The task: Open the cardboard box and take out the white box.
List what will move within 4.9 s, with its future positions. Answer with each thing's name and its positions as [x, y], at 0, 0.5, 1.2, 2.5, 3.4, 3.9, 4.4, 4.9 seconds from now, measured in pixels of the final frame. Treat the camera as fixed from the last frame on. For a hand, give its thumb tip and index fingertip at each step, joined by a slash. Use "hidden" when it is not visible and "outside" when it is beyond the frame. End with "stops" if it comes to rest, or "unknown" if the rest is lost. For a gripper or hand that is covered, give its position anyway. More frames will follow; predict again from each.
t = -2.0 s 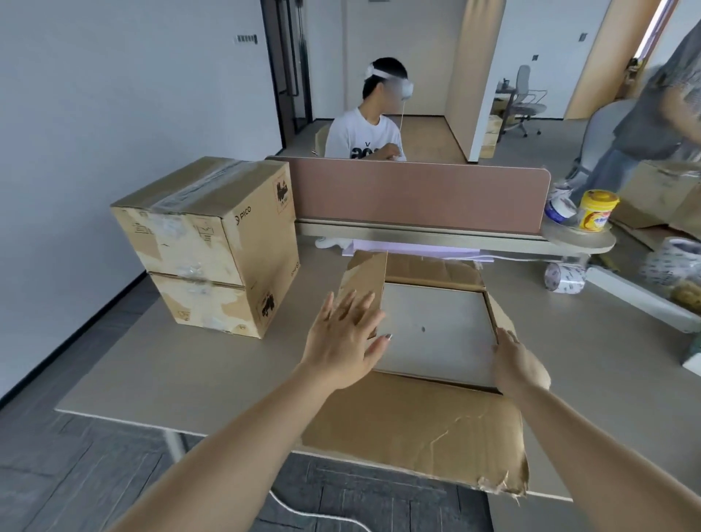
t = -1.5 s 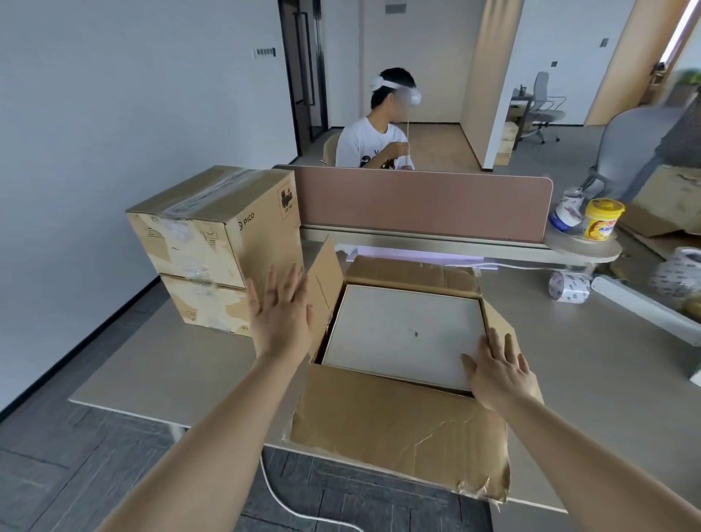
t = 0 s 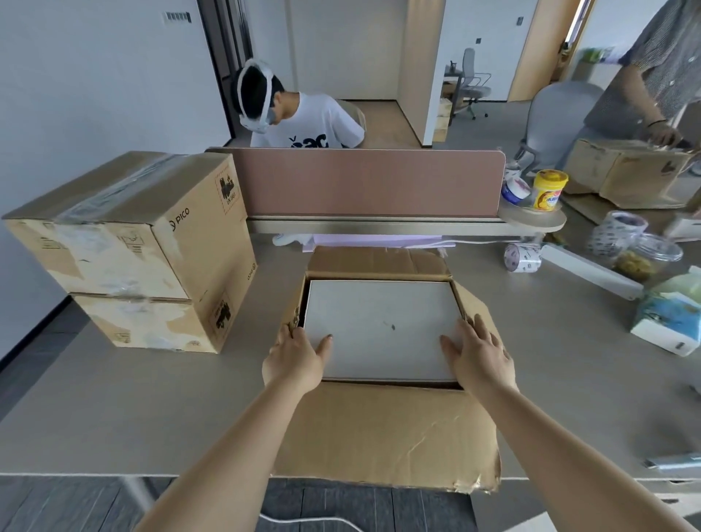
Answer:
open brown cardboard box: [383, 365] [383, 366] [379, 364] [327, 337] stops
white box: [382, 329] [385, 330] [386, 328] [366, 331] [640, 306] [617, 337] [603, 328] [593, 327]
left hand: [327, 334]/[299, 333] [327, 334]/[299, 334] [325, 333]/[297, 333] [315, 321]/[283, 312] [570, 262]/[559, 250] [550, 316]/[539, 306] [562, 327]/[509, 312] [581, 337]/[524, 318]
right hand: [445, 336]/[458, 325] [447, 331]/[463, 317] [447, 327]/[462, 313] [437, 319]/[456, 325] outside [685, 351]/[677, 360] [663, 358]/[661, 355] [648, 345]/[693, 332]

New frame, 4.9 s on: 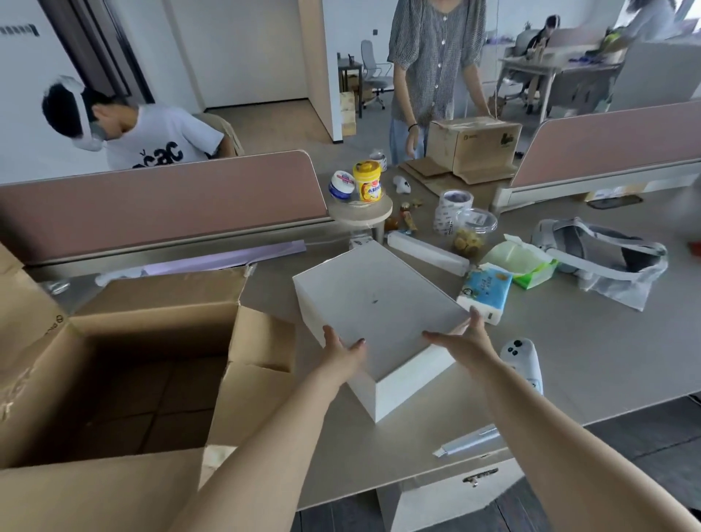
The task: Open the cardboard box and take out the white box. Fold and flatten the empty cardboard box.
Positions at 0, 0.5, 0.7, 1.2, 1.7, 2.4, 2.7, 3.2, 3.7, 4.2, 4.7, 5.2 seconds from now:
open brown cardboard box: [142, 389] [142, 389] [142, 389] [142, 389] [142, 389] [195, 391] [193, 384] [184, 344] [179, 371] [151, 367] [164, 337] [149, 366]
white box: [378, 324] [390, 317] [394, 308] [395, 291] stops
left hand: [365, 338]/[323, 326] [352, 322]/[336, 306] [355, 311]/[337, 295] [356, 292]/[338, 280] [255, 335]/[242, 305] outside outside outside outside outside outside outside
right hand: [423, 333]/[472, 308] [440, 335]/[472, 337] [438, 323]/[473, 324] [439, 303]/[470, 307] [339, 330]/[340, 324] [221, 447]/[224, 412] [216, 443]/[212, 427] [182, 341]/[197, 312] [182, 355]/[200, 348] [146, 339]/[170, 315] [159, 318]/[233, 316] [166, 321]/[159, 331]

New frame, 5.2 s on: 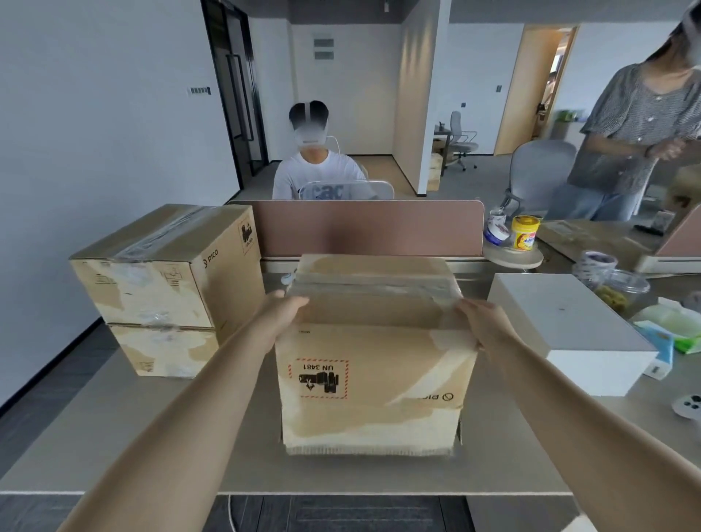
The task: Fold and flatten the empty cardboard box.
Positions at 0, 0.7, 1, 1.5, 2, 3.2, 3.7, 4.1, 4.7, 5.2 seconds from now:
open brown cardboard box: [375, 346] [372, 364] [368, 355] [354, 356] [354, 356] [356, 374] [356, 374] [358, 374] [359, 373] [365, 361]
silver utility knife: [666, 474] [666, 474] [666, 474] [666, 474] [631, 463] [451, 379] [444, 375] [448, 366] [454, 349] [463, 337]
left hand: [310, 296]/[297, 298] [314, 343]/[288, 327] [363, 327]/[347, 309] [550, 387]/[535, 365] [514, 380]/[514, 367] [406, 391]/[402, 377] [400, 395]/[397, 376] [399, 394]/[399, 377] [403, 391]/[401, 372] [443, 377]/[425, 368]
right hand: [456, 305]/[449, 312] [434, 355]/[441, 341] [469, 360]/[483, 358] [666, 476]/[654, 457] [638, 464]/[628, 455] [459, 380]/[451, 376] [452, 372]/[446, 371] [456, 362]/[452, 362] [461, 344]/[457, 344] [465, 338]/[467, 343]

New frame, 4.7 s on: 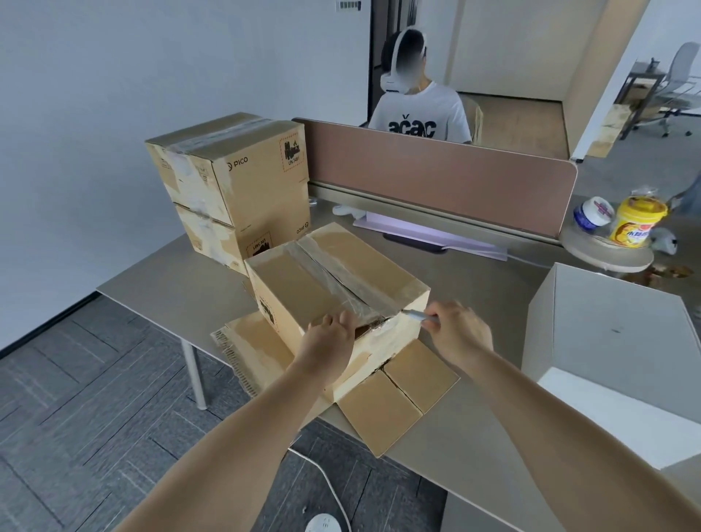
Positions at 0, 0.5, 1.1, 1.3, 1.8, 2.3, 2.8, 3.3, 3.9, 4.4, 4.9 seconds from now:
open brown cardboard box: [337, 307] [347, 299] [347, 306] [352, 308] [357, 298] [387, 319] [398, 322] [402, 319] [398, 312] stops
silver utility knife: [419, 316] [438, 308] [402, 309] [393, 306] [385, 318] [434, 351] [374, 337] [347, 339] [370, 344] [365, 340] [400, 355]
left hand: [334, 330]/[345, 314] [382, 335]/[375, 320] [283, 290]/[278, 255] [282, 285]/[269, 267] [319, 327]/[307, 329] [393, 395]/[413, 349] [329, 313]/[340, 284] [339, 304]/[343, 287] [328, 297]/[361, 293] [328, 298]/[355, 298] [323, 297]/[352, 297]
right hand: [430, 314]/[428, 314] [438, 310]/[444, 317] [397, 318]/[391, 331] [390, 322]/[382, 333] [381, 330]/[379, 344] [428, 363]/[426, 370] [374, 349]/[372, 351] [344, 345]/[355, 334] [368, 351]/[377, 352] [363, 345]/[372, 339] [399, 360]/[405, 350]

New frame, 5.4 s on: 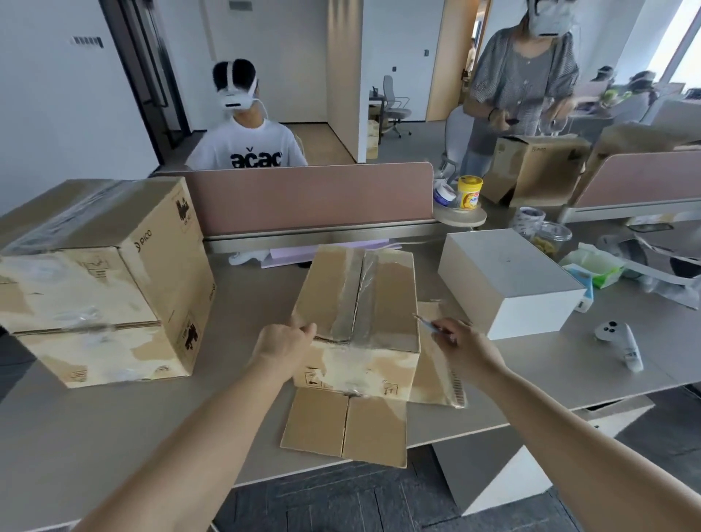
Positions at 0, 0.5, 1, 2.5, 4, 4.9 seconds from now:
open brown cardboard box: [359, 324] [362, 319] [364, 333] [323, 363] [330, 360] [347, 364]
silver utility knife: [430, 326] [439, 321] [441, 306] [262, 353] [400, 312] [498, 329]
left hand: [281, 348]/[303, 324] [423, 349]/[392, 319] [356, 373]/[340, 342] [317, 404]/[287, 352] [426, 355]/[374, 325] [427, 358]/[384, 329]
right hand: [435, 331]/[429, 326] [438, 326]/[436, 329] [433, 310]/[427, 313] [283, 342]/[284, 354] [407, 307]/[402, 311] [492, 325]/[485, 328]

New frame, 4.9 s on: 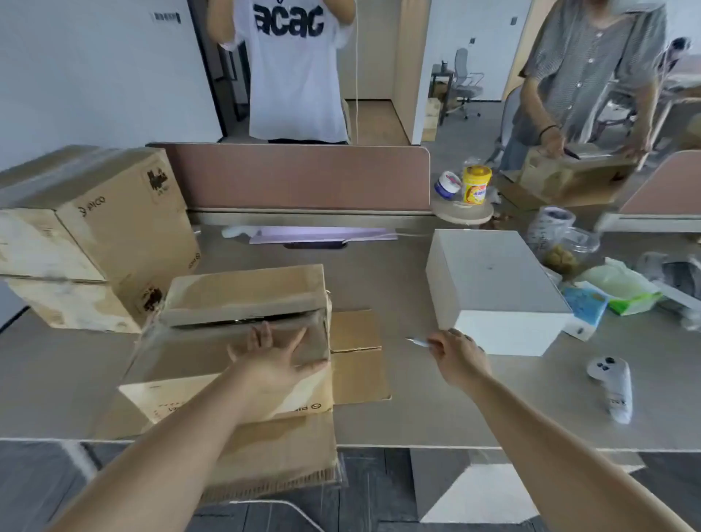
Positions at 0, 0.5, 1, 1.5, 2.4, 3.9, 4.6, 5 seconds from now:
open brown cardboard box: [241, 351] [260, 355] [252, 352] [239, 357] [254, 333] [254, 344] [239, 347] [248, 336]
silver utility knife: [423, 343] [520, 431] [510, 433] [510, 433] [510, 433] [510, 433] [510, 433] hidden
left hand: [327, 361]/[303, 322] [324, 348]/[305, 318] [321, 348]/[307, 319] [273, 349]/[259, 319] [269, 366]/[240, 335] [159, 276]/[178, 264] [169, 285]/[190, 266] [179, 290]/[201, 248]
right hand: [431, 338]/[427, 339] [524, 429]/[513, 422] [510, 414]/[500, 394] [395, 350]/[390, 343] [284, 335]/[301, 316] [292, 331]/[315, 304] [236, 315]/[268, 299] [339, 291]/[328, 283]

